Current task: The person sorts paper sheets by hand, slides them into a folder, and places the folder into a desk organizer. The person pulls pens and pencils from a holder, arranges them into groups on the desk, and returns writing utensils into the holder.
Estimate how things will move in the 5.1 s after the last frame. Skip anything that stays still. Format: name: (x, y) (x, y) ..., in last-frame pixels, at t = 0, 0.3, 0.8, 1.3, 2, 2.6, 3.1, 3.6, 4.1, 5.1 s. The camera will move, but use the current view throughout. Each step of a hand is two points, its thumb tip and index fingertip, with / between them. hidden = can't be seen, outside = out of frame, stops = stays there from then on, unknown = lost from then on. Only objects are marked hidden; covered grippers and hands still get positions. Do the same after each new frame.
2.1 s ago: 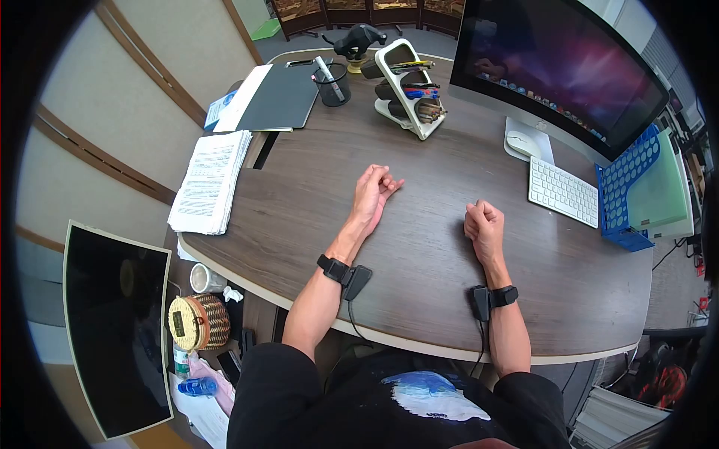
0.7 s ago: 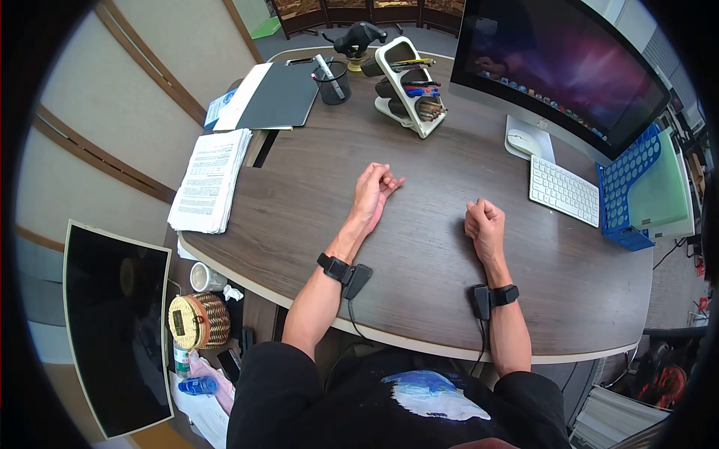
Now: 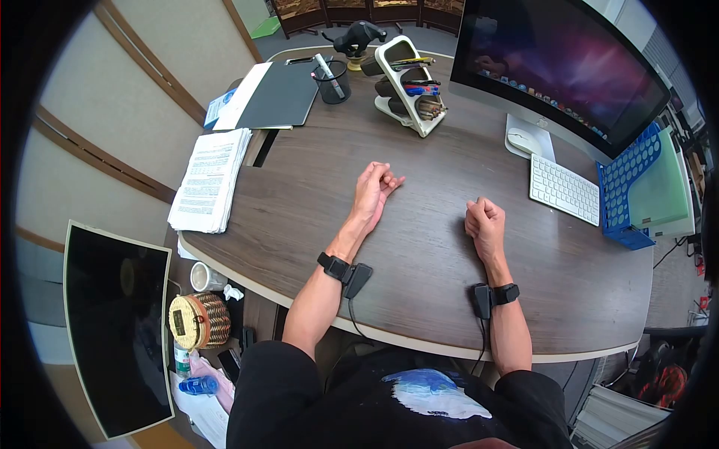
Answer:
bunch of plain wooden pencils: (429, 108) (429, 108) (429, 108) (429, 108) (429, 108) hidden hidden (424, 107) (429, 108) (466, 223)

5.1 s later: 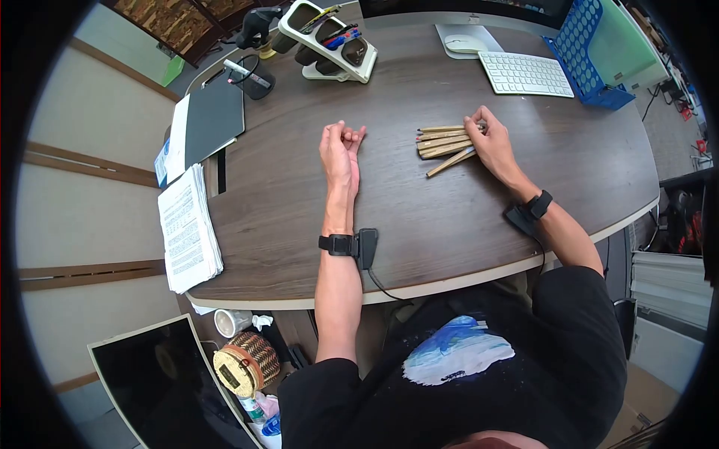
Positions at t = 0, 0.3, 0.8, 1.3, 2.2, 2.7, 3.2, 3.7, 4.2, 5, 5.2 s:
bunch of plain wooden pencils: (446, 143) (446, 151) (455, 153) (450, 154) (444, 158) (445, 164) stops
bunch of red, blue and black pens: (342, 37) (342, 37) (342, 37) (342, 37) (342, 37) (342, 37) (332, 41) (336, 32) (414, 48) (435, 126) (435, 128)
right hand: (466, 119)/(473, 126) (466, 127)/(473, 130) (473, 135)/(481, 134) (454, 194)/(448, 139) (442, 189)/(438, 139) (376, 67)/(388, 49) (326, 31)/(347, 30) (334, 18)/(348, 21) (438, 27)/(440, 39) (459, 120)/(463, 115) (462, 130)/(464, 122)

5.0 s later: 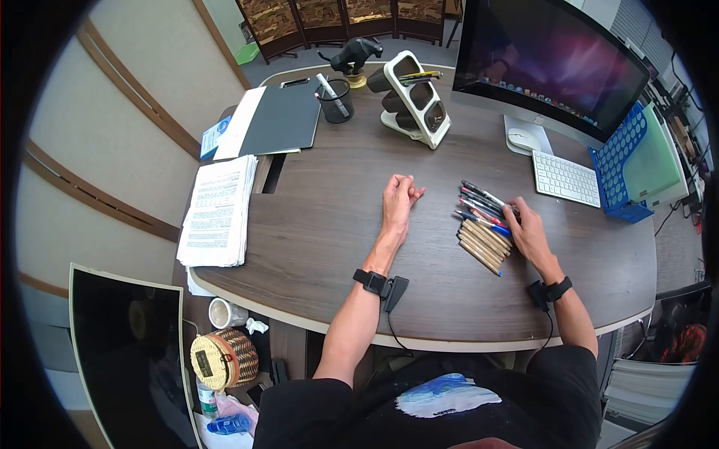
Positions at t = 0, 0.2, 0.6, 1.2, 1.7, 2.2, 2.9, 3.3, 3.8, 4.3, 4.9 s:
bunch of plain wooden pencils: (484, 246) (484, 246) (484, 246) (473, 250) (459, 264) stops
bunch of red, blue and black pens: (483, 208) (482, 209) (484, 206) (474, 221) (464, 235) (462, 236) (472, 239) stops
bunch of yellow, green and dark pencils: (419, 76) (419, 76) (419, 76) (419, 76) (419, 76) (419, 76) (420, 75) (418, 72) (481, 128) (474, 201) (474, 206)
left hand: (410, 176)/(411, 184) (410, 176)/(410, 184) (411, 177)/(411, 185) (412, 177)/(411, 185) (411, 176)/(411, 185) (411, 177)/(411, 185) (411, 176)/(411, 185) (412, 176)/(412, 185) (412, 177)/(413, 184) (413, 178)/(412, 186) (458, 210)/(450, 194)
right hand: (507, 209)/(510, 205) (506, 218)/(509, 211) (493, 210)/(497, 193) (469, 256)/(490, 211) (461, 288)/(472, 236) (463, 273)/(474, 219) (422, 74)/(446, 71) (423, 59)/(429, 67) (512, 121)/(512, 133) (505, 199)/(506, 198) (506, 217)/(507, 213)

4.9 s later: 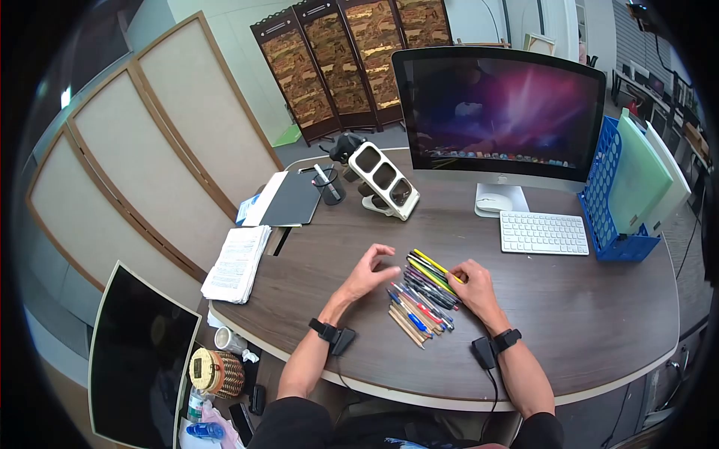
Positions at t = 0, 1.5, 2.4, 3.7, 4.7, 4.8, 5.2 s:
bunch of plain wooden pencils: (409, 324) (427, 327) (430, 319) (432, 311) (421, 302) (422, 305) (429, 310)
bunch of red, blue and black pens: (425, 304) (431, 309) (431, 305) (434, 295) (415, 286) (418, 289) (430, 290)
bunch of yellow, green and dark pencils: (433, 271) (439, 300) (431, 300) (438, 296) (414, 294) (415, 299) (431, 298)
left hand: (396, 270)/(393, 257) (428, 345)/(434, 292) (421, 334)/(431, 294) (415, 320)/(428, 288) (417, 295)/(404, 266) (424, 306)/(409, 263) (420, 337)/(421, 279)
right hand: (452, 276)/(454, 273) (446, 293)/(447, 287) (447, 292)/(447, 286) (445, 286)/(446, 279) (450, 280)/(449, 273) stops

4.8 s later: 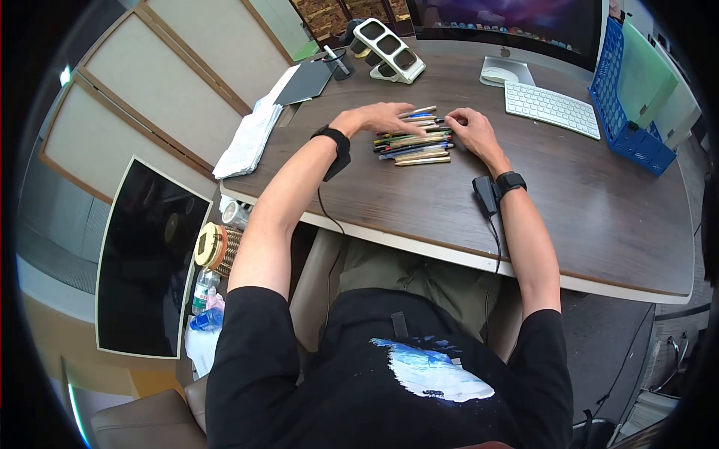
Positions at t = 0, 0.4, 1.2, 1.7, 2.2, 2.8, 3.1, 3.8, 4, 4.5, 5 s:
bunch of plain wooden pencils: (420, 146) (425, 145) (418, 145) (421, 144) (431, 147) (432, 133) (424, 124) (427, 120) (406, 116) (420, 118) (418, 120)
bunch of red, blue and black pens: (418, 135) (429, 131) (421, 136) (425, 136) (435, 136) (425, 139) (424, 151) (425, 154) (442, 146) (438, 143) (431, 144)
bunch of yellow, green and dark pencils: (413, 139) (428, 133) (430, 133) (432, 133) (437, 133) (415, 143) (419, 141) (419, 142) (446, 134) (435, 134) (431, 136)
left hand: (421, 140)/(409, 110) (417, 172)/(419, 120) (409, 129)/(392, 127) (418, 145)/(403, 121) (419, 169)/(432, 122) (419, 145)/(431, 115) (427, 135)/(422, 116) (431, 137)/(419, 105) (453, 174)/(444, 118) (435, 161)/(431, 108) (429, 159)/(421, 115)

